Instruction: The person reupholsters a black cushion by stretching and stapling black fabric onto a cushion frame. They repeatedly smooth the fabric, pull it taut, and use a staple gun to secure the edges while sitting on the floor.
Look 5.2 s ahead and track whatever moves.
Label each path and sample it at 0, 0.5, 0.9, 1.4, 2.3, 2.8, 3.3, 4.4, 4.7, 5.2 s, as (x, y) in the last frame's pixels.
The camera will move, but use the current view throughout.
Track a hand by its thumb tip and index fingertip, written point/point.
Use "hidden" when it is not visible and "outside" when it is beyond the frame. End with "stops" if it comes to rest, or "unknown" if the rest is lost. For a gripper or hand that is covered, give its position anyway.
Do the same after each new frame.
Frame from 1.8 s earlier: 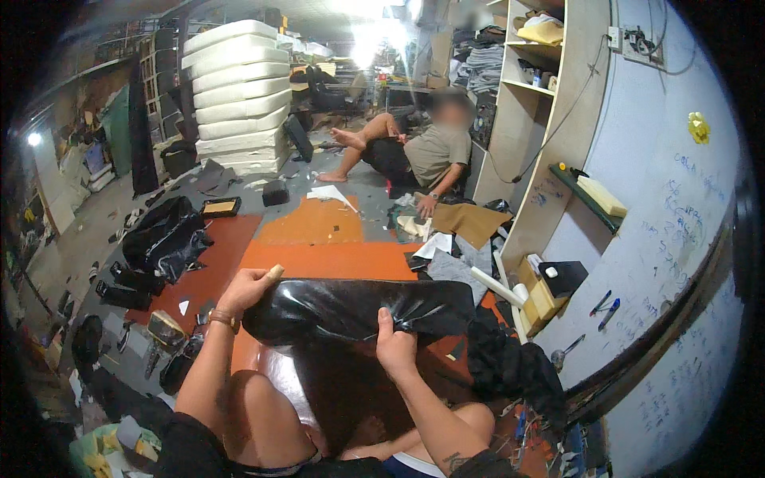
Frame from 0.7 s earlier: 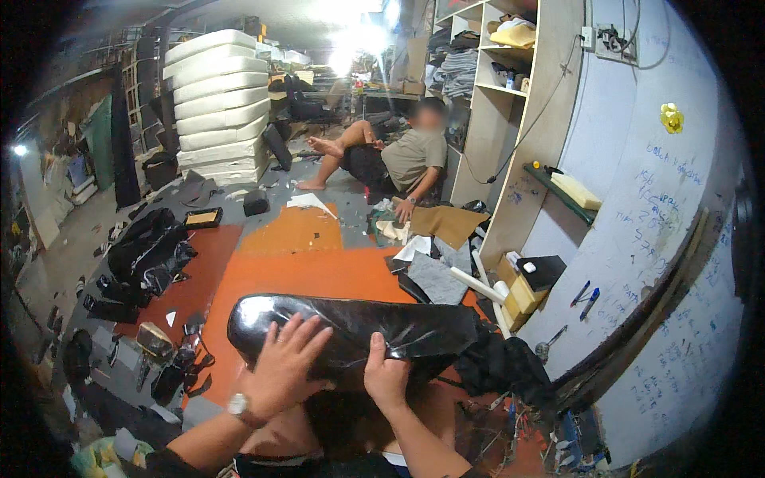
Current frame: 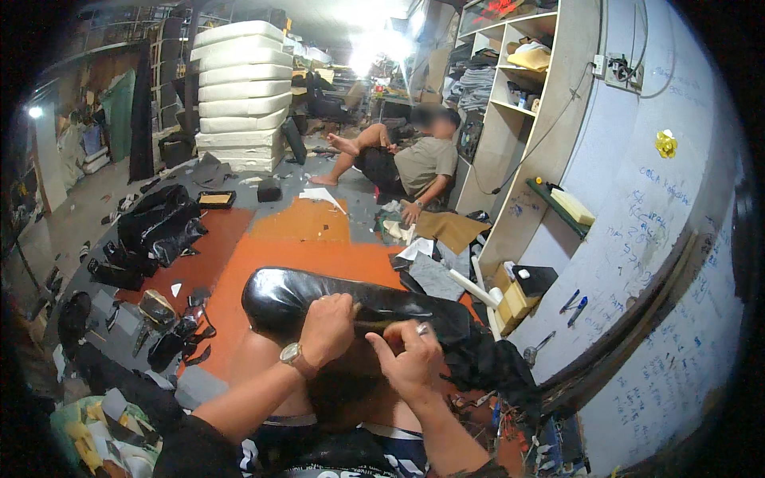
black quilted leather cushion: (356, 320) (363, 321) (358, 320) (356, 322) (372, 296) (368, 277) (353, 277) (353, 324) (357, 325) (361, 331)
yellow pneumatic staple gun: hidden hidden hidden hidden hidden (417, 416) (414, 353) (443, 421) hidden hidden
left hand: (356, 309)/(347, 311) (363, 333)/(348, 312) (350, 329)/(347, 316) (346, 343)/(344, 342) (349, 292)/(357, 244) (358, 279)/(363, 237) (365, 284)/(365, 239) (370, 347)/(361, 282) (380, 339)/(362, 288) (449, 308)/(433, 320)
right hand: (372, 332)/(387, 324) (374, 310)/(371, 302) (371, 329)/(367, 308) (368, 342)/(369, 342) (399, 328)/(399, 323) (398, 428)/(424, 416) (393, 368)/(402, 355) (426, 425)/(431, 427) (436, 359)/(428, 363) (425, 349)/(414, 358)

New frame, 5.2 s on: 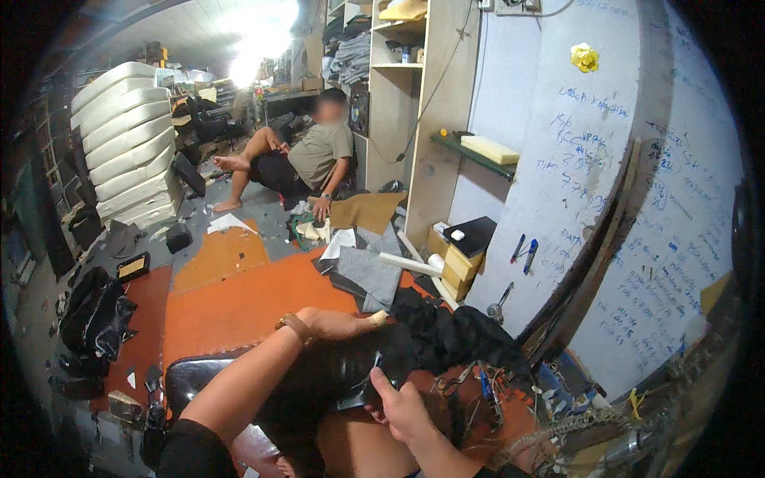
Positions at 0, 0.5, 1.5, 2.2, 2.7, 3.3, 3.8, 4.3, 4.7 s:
black quilted leather cushion: (299, 376) (311, 387) (303, 372) (294, 330) (284, 329) (283, 328) (286, 334) (290, 352) (290, 359)
yellow pneumatic staple gun: hidden hidden (437, 435) (429, 447) (442, 436) (407, 342) (406, 379) (421, 422) (421, 422)
left hand: (381, 320)/(372, 332) (385, 341)/(369, 335) (390, 375)/(378, 310) (366, 330)/(353, 271) (367, 319)/(352, 264) (364, 316)/(354, 266) (328, 290)/(323, 276) (317, 313)/(304, 315) (337, 332)/(315, 314)
right hand: (374, 371)/(368, 382) (375, 422)/(381, 411) (368, 405)/(362, 409) (406, 455)/(426, 443) (426, 424)/(432, 422) (381, 354)/(388, 347) (393, 393)/(403, 385) (363, 370)/(356, 370) (355, 363)/(348, 363)

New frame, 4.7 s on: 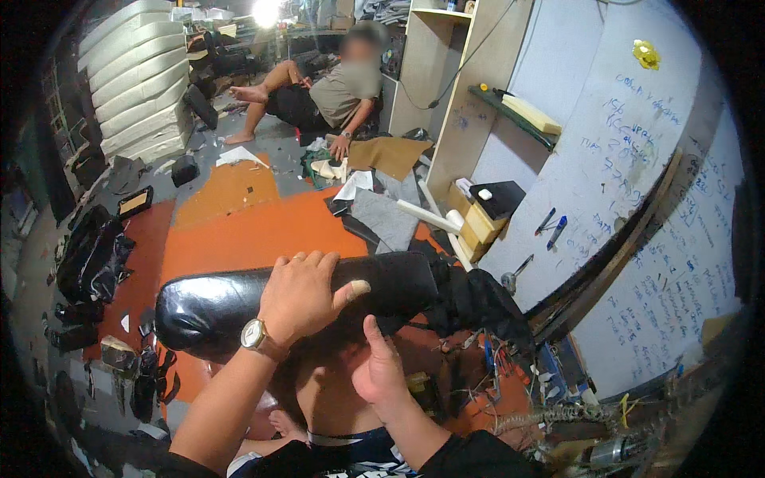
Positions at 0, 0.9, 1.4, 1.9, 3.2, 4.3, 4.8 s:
black quilted leather cushion: (299, 311) (296, 313) (298, 311) (295, 309) (296, 311) (303, 316) (295, 282)
left hand: (358, 285)/(333, 261) (363, 277)/(333, 259) (363, 272)/(333, 259) (365, 272)/(334, 257) (362, 272)/(331, 256) (361, 328)/(339, 261) (340, 280)/(330, 221)
right hand: (372, 321)/(363, 320) (368, 319)/(365, 319) (364, 334)/(359, 329) (336, 336)/(333, 333) (373, 315)/(359, 320) (364, 337)/(355, 327) (411, 395)/(424, 384)

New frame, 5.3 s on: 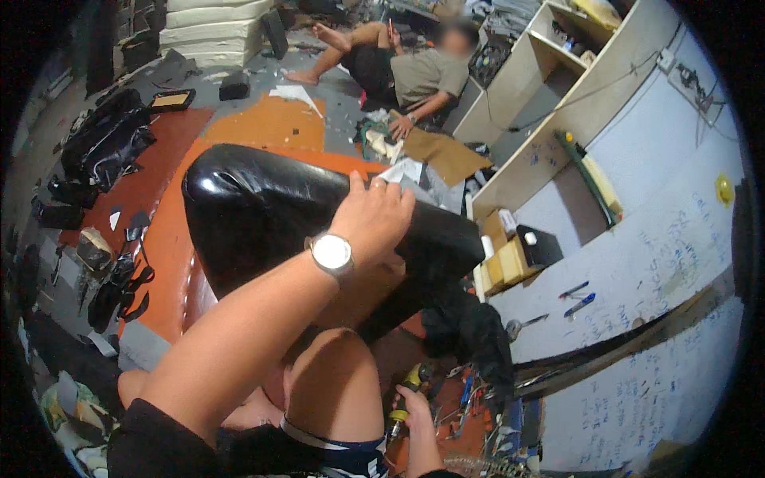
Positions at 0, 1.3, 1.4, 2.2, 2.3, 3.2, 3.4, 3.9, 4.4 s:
black quilted leather cushion: (323, 249) (323, 284) (312, 293) (293, 308) (302, 308) (309, 332) (300, 318) (289, 318) (296, 322)
yellow pneumatic staple gun: (412, 385) (396, 382) (397, 400) hidden hidden hidden hidden hidden hidden
left hand: (393, 259)/(402, 192) (271, 177)/(243, 197) (223, 176)/(208, 207) (192, 224)/(202, 241) (192, 224)/(202, 242) (245, 405)/(255, 392) (239, 409)/(250, 399) (253, 422)/(258, 416) (212, 345)/(230, 325)
right hand: (394, 385)/(397, 387) (384, 387)/(396, 377) (390, 400)/(400, 393) (368, 235)/(393, 249) (323, 242)/(347, 246) (441, 276)/(449, 283) (400, 314)/(397, 301) (324, 422)/(318, 332) (273, 390)/(275, 300)

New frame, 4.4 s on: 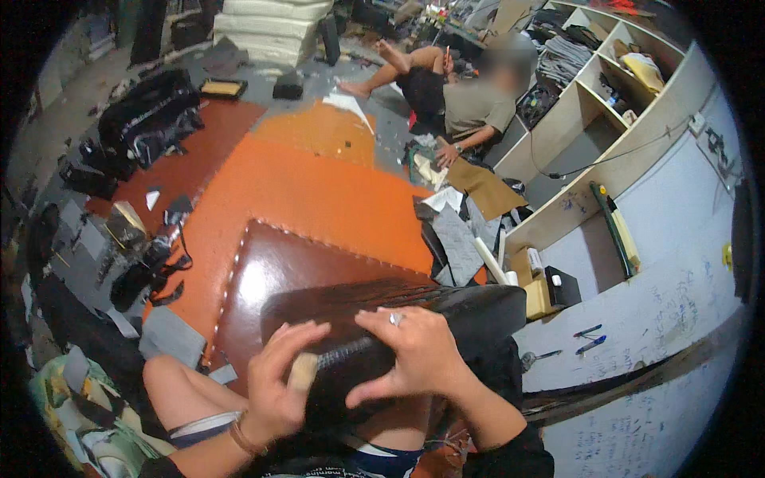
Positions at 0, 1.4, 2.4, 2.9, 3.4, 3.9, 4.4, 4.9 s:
black quilted leather cushion: (388, 341) (400, 324) (400, 301) (403, 308) (414, 309) (394, 301) stops
left hand: (308, 358)/(322, 338) (352, 298)/(366, 284) (335, 270)/(330, 256) (327, 267)/(333, 266) (334, 300)/(379, 281) (267, 292)/(315, 231) (206, 290)/(207, 231) (274, 347)/(275, 294)
right hand: (352, 399)/(365, 318) (434, 360)/(418, 363) (363, 314)/(359, 312) (375, 335)/(376, 313) (370, 351)/(359, 327) (380, 341)/(374, 315) (387, 336)/(378, 312) (395, 332)/(381, 305)

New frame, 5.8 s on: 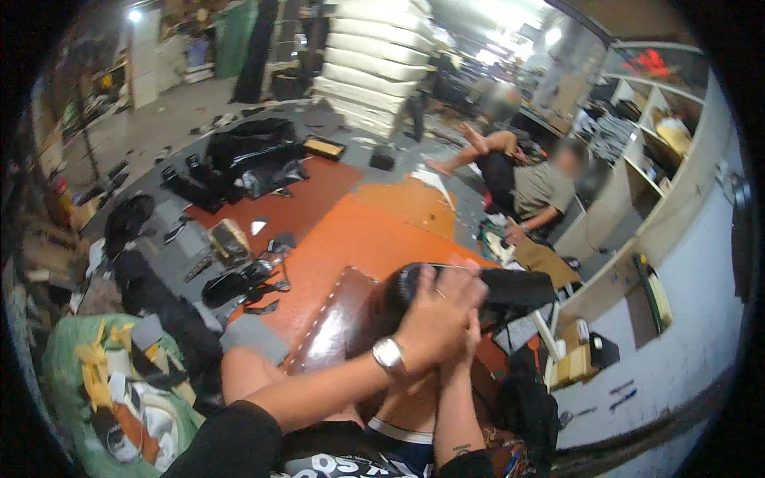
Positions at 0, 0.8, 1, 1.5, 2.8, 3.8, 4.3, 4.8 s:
black quilted leather cushion: (460, 301) (437, 281) (434, 282) (443, 285) (440, 284) (445, 295) (455, 353) (399, 297)
yellow pneumatic staple gun: hidden hidden (439, 463) (464, 428) (475, 316) (453, 383) (457, 431) (457, 431)
left hand: (466, 329)/(477, 290) (438, 267)/(432, 223) (437, 262)/(432, 218) (443, 272)/(436, 228) (422, 237)/(412, 233) (406, 237)/(397, 232) (411, 354)/(398, 325) (329, 267)/(324, 271)
right hand: (472, 314)/(457, 301) (446, 376)/(447, 374) (412, 463)/(440, 458) (445, 431)/(455, 434) (442, 315)/(443, 315) (441, 389)/(452, 386) (554, 320)/(556, 317) (446, 383)/(451, 376)

